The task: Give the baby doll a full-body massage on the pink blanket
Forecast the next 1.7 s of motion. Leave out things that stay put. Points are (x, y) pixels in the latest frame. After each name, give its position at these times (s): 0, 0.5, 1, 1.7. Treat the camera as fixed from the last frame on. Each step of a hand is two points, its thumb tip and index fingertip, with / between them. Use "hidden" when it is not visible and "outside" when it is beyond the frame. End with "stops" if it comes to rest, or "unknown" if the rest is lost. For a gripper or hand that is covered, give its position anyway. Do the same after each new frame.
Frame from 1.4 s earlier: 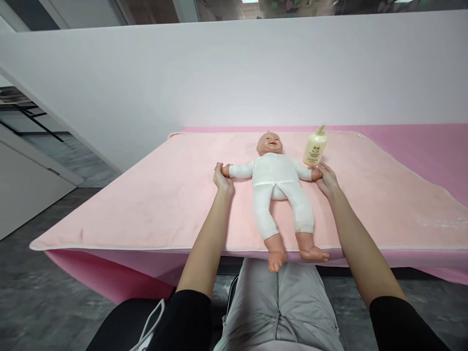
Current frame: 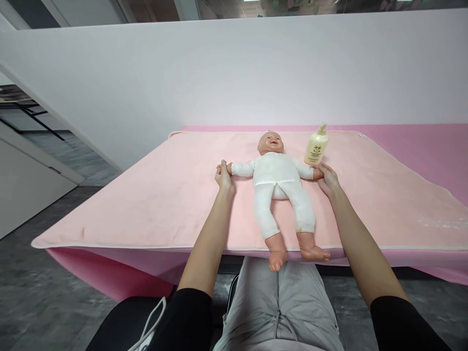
left hand: (223, 160)/(225, 164) (212, 164)/(227, 162) (222, 161)/(221, 168) (223, 161)/(224, 166)
right hand: (316, 165)/(320, 163) (333, 163)/(325, 164) (319, 163)/(321, 163) (320, 163)/(321, 163)

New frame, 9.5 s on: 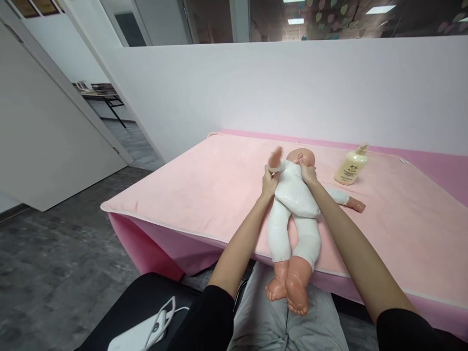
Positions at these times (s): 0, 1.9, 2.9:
right hand: (301, 159)/(312, 165) (312, 180)/(322, 172) (319, 179)/(319, 174)

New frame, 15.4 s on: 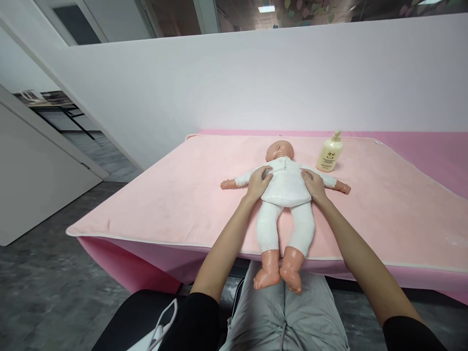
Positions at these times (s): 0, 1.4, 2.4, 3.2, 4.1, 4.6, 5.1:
left hand: (271, 175)/(273, 169) (271, 175)/(272, 169) (269, 172)/(271, 174) (278, 177)/(280, 180) (275, 174)/(276, 177) (275, 174)/(277, 178) (284, 186)/(287, 175)
right hand: (302, 172)/(299, 170) (302, 172)/(299, 170) (305, 172)/(301, 169) (294, 180)/(291, 185) (291, 193)/(295, 193) (294, 189)/(286, 188) (293, 192)/(291, 191)

